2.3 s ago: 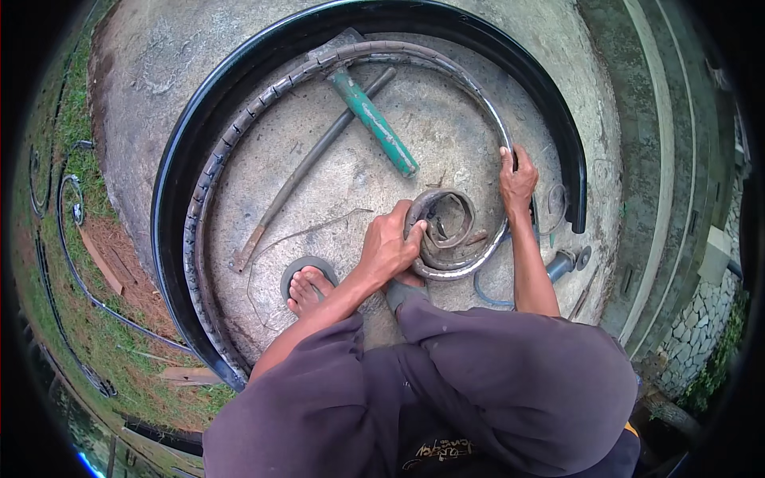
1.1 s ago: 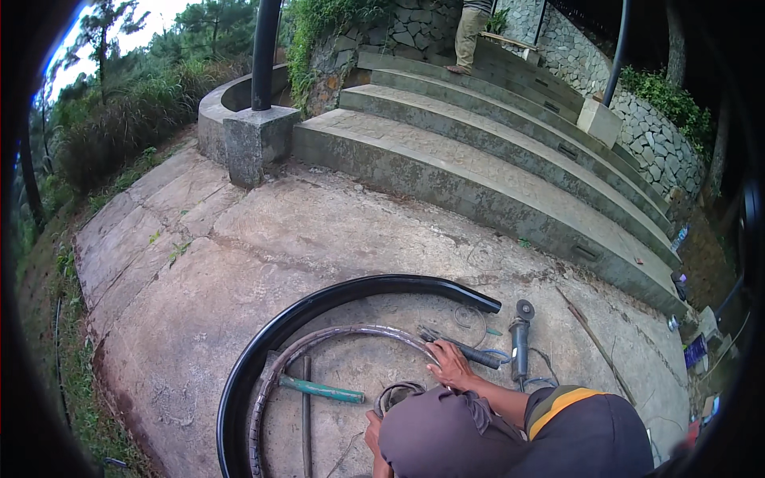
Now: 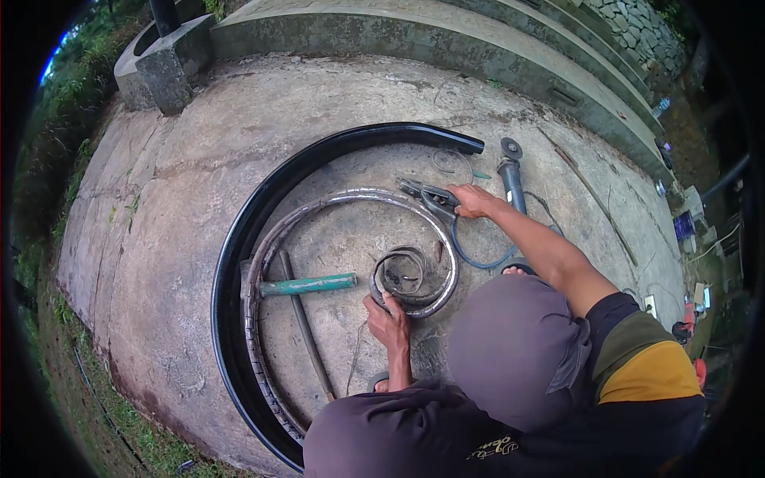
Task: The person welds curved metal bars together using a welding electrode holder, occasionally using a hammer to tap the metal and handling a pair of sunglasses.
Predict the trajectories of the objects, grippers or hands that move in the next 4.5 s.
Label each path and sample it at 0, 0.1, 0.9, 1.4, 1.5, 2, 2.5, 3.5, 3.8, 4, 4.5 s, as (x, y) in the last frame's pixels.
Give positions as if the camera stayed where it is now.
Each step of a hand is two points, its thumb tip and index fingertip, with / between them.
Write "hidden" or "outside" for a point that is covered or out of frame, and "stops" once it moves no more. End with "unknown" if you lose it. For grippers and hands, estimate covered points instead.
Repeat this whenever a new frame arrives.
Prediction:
welding electrode holder: (435, 196) (440, 194) (349, 248) (378, 295) (379, 293) (352, 257) (345, 268) (378, 116) (364, 171) (352, 222) (327, 350)
thin bent metal wire: (356, 353) (356, 353) (356, 353) (350, 399) (348, 397) (281, 395) (303, 360) (340, 372) (354, 375) (362, 373) (294, 423)
notched spiral metal bar: (320, 203) (315, 206) (265, 239) (265, 239) (265, 239) (265, 239) (265, 239) (282, 222) (269, 238) (253, 266) (253, 266)
left hand: (386, 293)/(379, 297) (387, 294)/(379, 298) (371, 312)/(352, 311) (367, 372)/(358, 363) (365, 372)/(356, 364) (294, 396)/(274, 386) (315, 355)/(312, 359) (387, 283)/(379, 296) (390, 282)/(382, 296) (362, 307)/(358, 312) (311, 434)/(299, 427)
right hand: (459, 208)/(451, 190) (468, 202)/(462, 186) (408, 238)/(374, 226) (437, 301)/(405, 266) (433, 300)/(406, 267) (423, 284)/(400, 258) (393, 267)/(384, 246) (418, 152)/(423, 121) (417, 194)/(415, 161) (405, 241)/(397, 212) (374, 345)/(358, 326)

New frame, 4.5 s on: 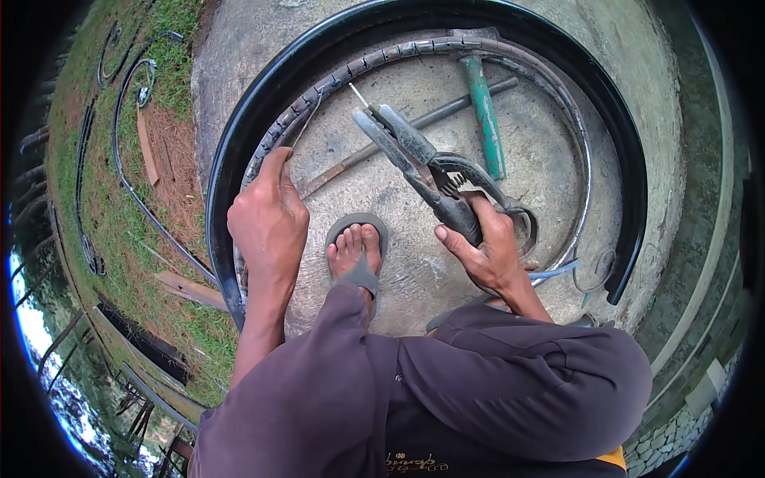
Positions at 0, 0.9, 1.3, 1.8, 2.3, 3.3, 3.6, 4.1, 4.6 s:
welding electrode holder: (428, 173) (408, 165) (408, 165) (411, 161) (410, 164) (409, 163) (427, 151) (422, 152) (423, 157)
thin bent metal wire: (293, 146) (307, 137) (308, 137) (305, 132) (307, 133) (303, 133) (312, 126) (322, 117) (324, 117)
left hand: (281, 170)/(287, 150) (298, 167)/(302, 143) (298, 166)/(301, 140) (293, 155)/(300, 134) (295, 163)/(299, 137) (293, 157)/(298, 137) (298, 150)/(305, 132) (307, 144)/(313, 124) (309, 153)/(313, 122)
right hand: (438, 231)/(456, 201) (421, 215)/(436, 185) (418, 211)/(433, 182) (422, 210)/(437, 181) (418, 209)/(434, 187) (421, 208)/(435, 185) (430, 204)/(447, 178) stops

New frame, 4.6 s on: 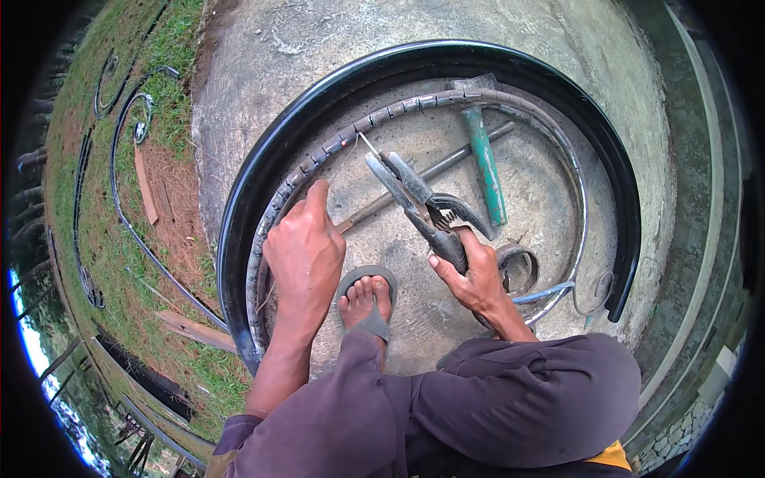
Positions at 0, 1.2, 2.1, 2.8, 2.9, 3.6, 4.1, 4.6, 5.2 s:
welding electrode holder: (426, 212) (422, 211) (431, 195) (431, 200) (430, 199) (429, 202) (443, 197) stops
thin bent metal wire: (330, 179) (328, 182) (334, 170) (343, 167) (343, 166) (343, 167) (342, 167) (364, 152) (357, 153)
left hand: (318, 215)/(320, 185) (317, 214)/(320, 185) (322, 205)/(329, 184) (327, 201)/(333, 174) (328, 200)/(333, 174) (331, 203)/(334, 171) (329, 203)/(334, 172) (346, 182)/(353, 161) (345, 190)/(349, 158)
right hand: (432, 258)/(444, 229) (431, 257)/(444, 229) (436, 253)/(449, 227) (438, 251)/(451, 225) (436, 250)/(450, 230) (434, 251)/(448, 220) (444, 250)/(457, 224) stops

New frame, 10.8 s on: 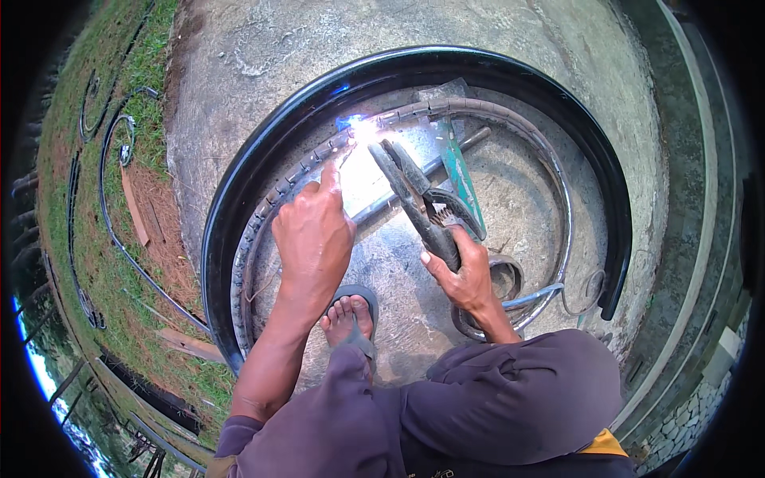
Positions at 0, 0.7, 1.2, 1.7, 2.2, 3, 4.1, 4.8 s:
welding electrode holder: (421, 203) (432, 198) (429, 197) (432, 199) (447, 200) (470, 210) (642, 293) (625, 245)
thin bent metal wire: (338, 164) (344, 167) (338, 174) (356, 209) (323, 223) (185, 318) (205, 69) hidden
left hand: (327, 208)/(326, 177) (328, 202)/(330, 185) (329, 213)/(329, 198) (344, 247)/(342, 235) (308, 265)/(313, 242) (171, 341)/(176, 323) (186, 93)/(194, 78) unknown
right hand: (423, 256)/(435, 232) (431, 248)/(443, 243) (429, 248)/(443, 245) (431, 251)/(443, 246) (442, 256)/(455, 254) (463, 263)/(473, 252) (620, 299)/(630, 306) (615, 262)/(619, 259)

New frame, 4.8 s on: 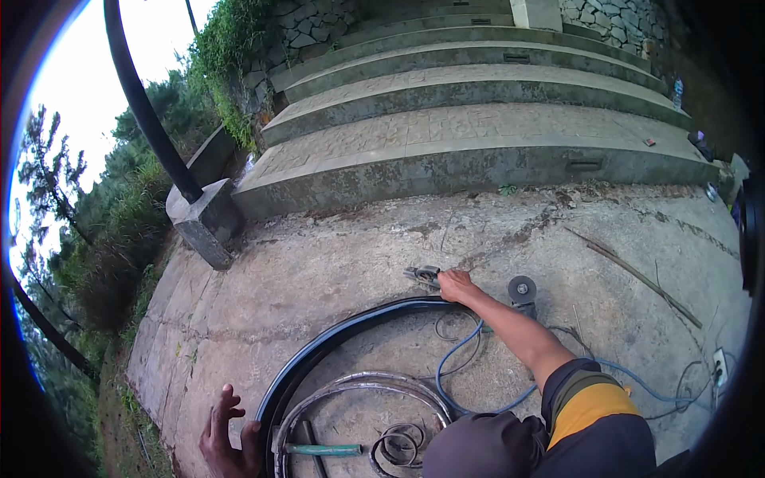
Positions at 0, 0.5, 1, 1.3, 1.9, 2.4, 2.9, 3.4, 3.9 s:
black sunglasses: hidden hidden hidden (179, 456) (335, 386) (340, 392) (354, 385) (350, 389) (350, 392)

